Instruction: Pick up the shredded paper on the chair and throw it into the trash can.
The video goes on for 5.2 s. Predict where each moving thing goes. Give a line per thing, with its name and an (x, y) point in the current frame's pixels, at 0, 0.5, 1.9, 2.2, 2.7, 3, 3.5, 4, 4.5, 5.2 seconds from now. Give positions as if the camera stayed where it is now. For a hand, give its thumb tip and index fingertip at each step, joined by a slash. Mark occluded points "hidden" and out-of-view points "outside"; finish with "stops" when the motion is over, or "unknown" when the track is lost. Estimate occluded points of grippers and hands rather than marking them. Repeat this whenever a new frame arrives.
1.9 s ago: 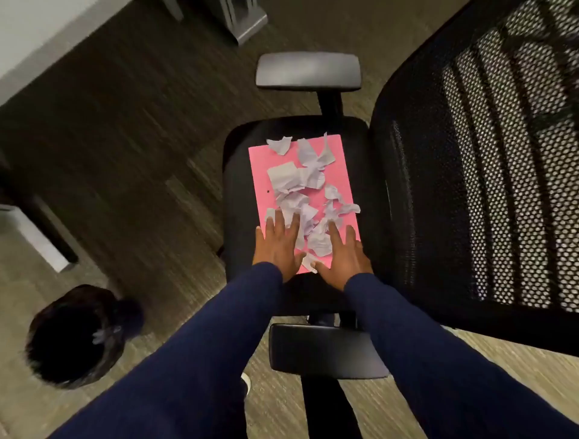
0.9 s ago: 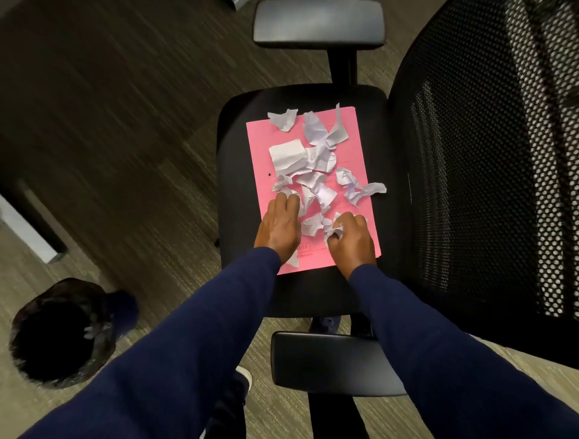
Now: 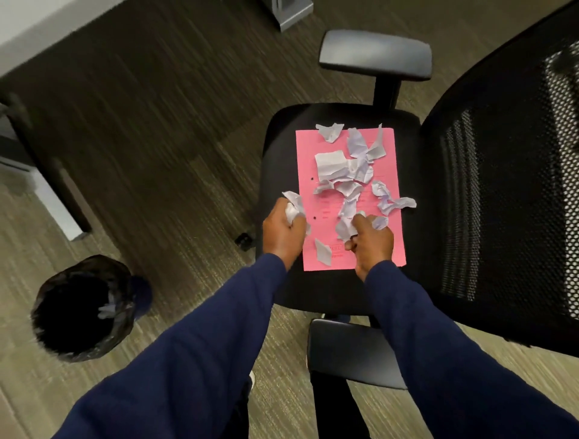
bunch of white paper scraps: (294, 208) (164, 239) (61, 322) hidden hidden hidden hidden hidden hidden hidden
bunch of white paper scraps: (367, 222) (208, 230) (53, 312) hidden hidden hidden hidden hidden hidden hidden
small white paper scraps: (323, 253) (323, 253) (323, 253) (323, 253) (323, 253) (323, 253) (323, 253) (323, 253) (326, 223) (332, 194)
crumpled white paper scraps: (346, 226) (346, 226) (346, 226) (346, 226) (346, 226) (346, 226) (346, 226) (346, 226) (348, 233) (348, 238)
left hand: (298, 217)/(297, 213) (171, 245)/(170, 242) (67, 318)/(45, 324) (63, 315)/(47, 317) (105, 267)/(86, 264) (178, 241)/(158, 230) (320, 246)/(302, 210) (325, 256)/(326, 236) (323, 225)/(325, 221) (329, 200)/(328, 188)
right hand: (352, 220)/(358, 225) (209, 220)/(217, 231) (58, 309)/(59, 300) (63, 297)/(72, 295) (107, 252)/(117, 245) (178, 227)/(183, 220) (326, 233)/(339, 206) (341, 242)/(340, 203) (359, 231)/(353, 224) (357, 242)/(354, 233)

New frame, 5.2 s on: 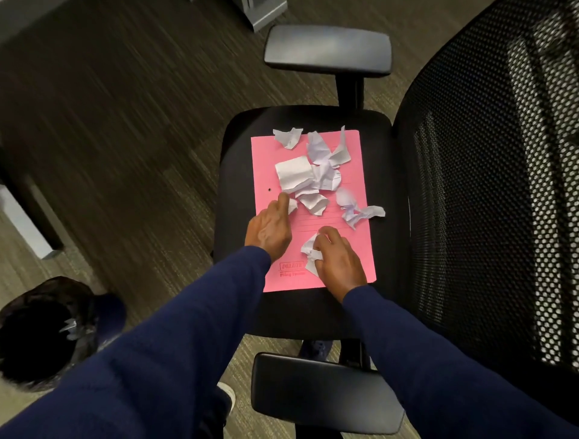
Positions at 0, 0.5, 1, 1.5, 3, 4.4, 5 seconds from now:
small white paper scraps: (291, 205) (288, 203) (287, 210) (232, 237) (21, 347) hidden hidden
crumpled white paper scraps: (311, 253) (310, 253) (308, 250) (257, 246) (21, 338) hidden hidden
left hand: (287, 213)/(287, 199) (282, 217)/(283, 208) (283, 220)/(286, 212) (218, 243)/(226, 241) (14, 350)/(5, 353) (216, 211)/(208, 198) (326, 206)/(306, 163)
right hand: (321, 257)/(317, 247) (319, 253)/(314, 245) (317, 247)/(316, 244) (260, 241)/(263, 245) (28, 343)/(40, 328) (234, 217)/(241, 203) (335, 232)/(349, 190)

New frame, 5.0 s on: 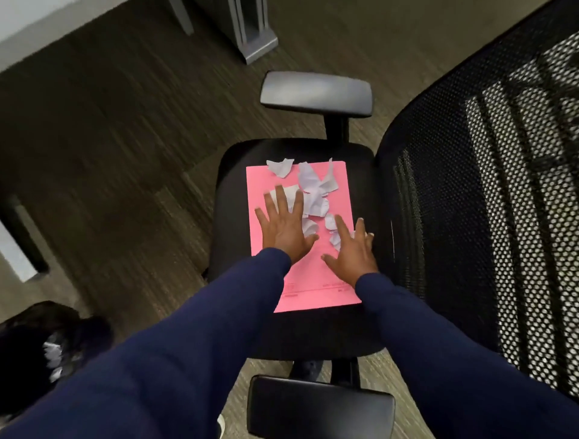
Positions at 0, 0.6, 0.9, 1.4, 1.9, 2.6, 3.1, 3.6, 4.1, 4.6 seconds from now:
square white paper scrap: (286, 197) (287, 211) (284, 217) (254, 234) (129, 272) outside outside outside hidden hidden
twisted white paper scraps: (336, 234) (346, 235) (336, 245) (296, 250) (170, 267) outside outside hidden hidden hidden
left hand: (317, 232)/(298, 191) (291, 233)/(291, 223) (275, 236)/(283, 229) (246, 241)/(244, 241) (115, 277)/(118, 277) outside outside outside (10, 341)/(8, 339) (169, 260)/(171, 257)
right hand: (325, 255)/(338, 216) (343, 249)/(337, 236) (335, 254)/(332, 242) (293, 248)/(291, 240) (177, 270)/(173, 263) outside outside outside (15, 331)/(14, 327) (197, 254)/(192, 249)

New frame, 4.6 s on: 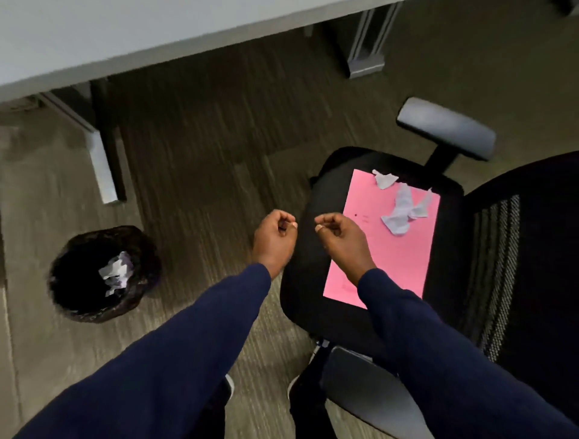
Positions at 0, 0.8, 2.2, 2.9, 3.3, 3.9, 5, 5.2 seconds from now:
pointed white paper scrap: (385, 179) (385, 179) (369, 198) (384, 203) (318, 208) (146, 239) (74, 277) hidden
bunch of crumpled white paper scraps: (404, 214) (404, 214) (410, 230) (412, 242) (362, 221) (195, 215) (89, 266) hidden
left hand: (292, 225)/(293, 223) (393, 209)/(396, 182) (372, 214)/(379, 210) (383, 214)/(383, 215) (319, 216)/(321, 192) (134, 239)/(137, 239) (66, 281)/(55, 277) (65, 280)/(62, 272)
right hand: (319, 228)/(315, 222) (397, 235)/(427, 207) (410, 231)/(411, 235) (413, 242)/(415, 243) (361, 223)/(372, 211) (192, 219)/(194, 214) (89, 272)/(100, 274) (85, 272)/(94, 269)

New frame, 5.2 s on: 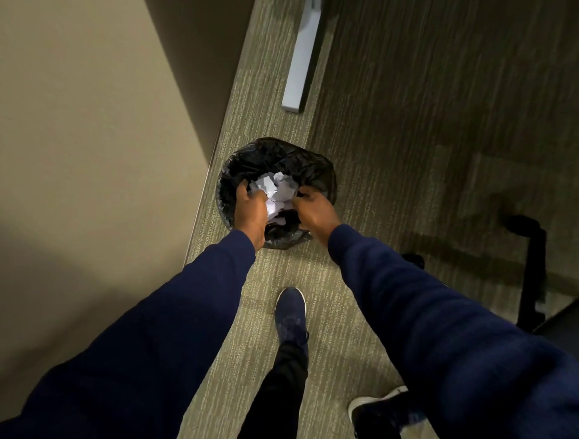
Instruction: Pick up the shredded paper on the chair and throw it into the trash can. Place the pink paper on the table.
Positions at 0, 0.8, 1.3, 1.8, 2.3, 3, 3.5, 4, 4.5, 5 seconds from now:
left hand: (261, 194)/(255, 179) (528, 264)/(512, 242) outside outside outside unknown
right hand: (292, 203)/(291, 199) outside outside outside outside unknown

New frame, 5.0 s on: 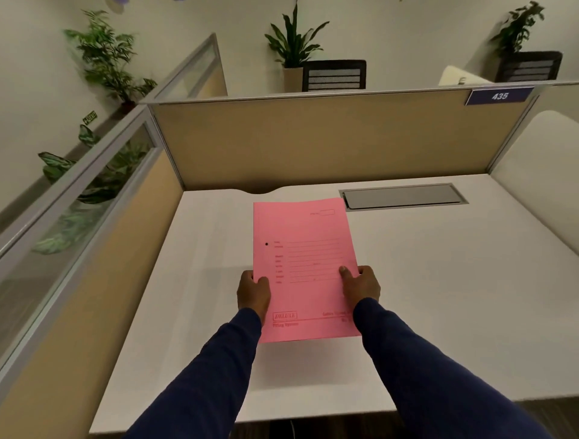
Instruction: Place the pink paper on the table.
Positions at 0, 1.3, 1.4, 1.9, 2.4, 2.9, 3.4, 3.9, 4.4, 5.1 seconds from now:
pink paper folder: (305, 267) (300, 220) (300, 221) (303, 222) (305, 216) stops
left hand: (261, 280)/(264, 278) (269, 229)/(268, 230) (270, 229)/(270, 230) (283, 229)/(272, 220) (292, 235)/(279, 215) (288, 234)/(275, 218) (288, 264)/(274, 245) (294, 304)/(279, 279) (311, 390)/(288, 350) outside
right hand: (345, 266)/(353, 271) (326, 218)/(334, 223) (327, 220)/(334, 224) (318, 223)/(333, 214) (306, 229)/(319, 215) (311, 232)/(325, 216) (304, 261)/(321, 242) (308, 300)/(326, 277) (332, 379)/(351, 340) outside

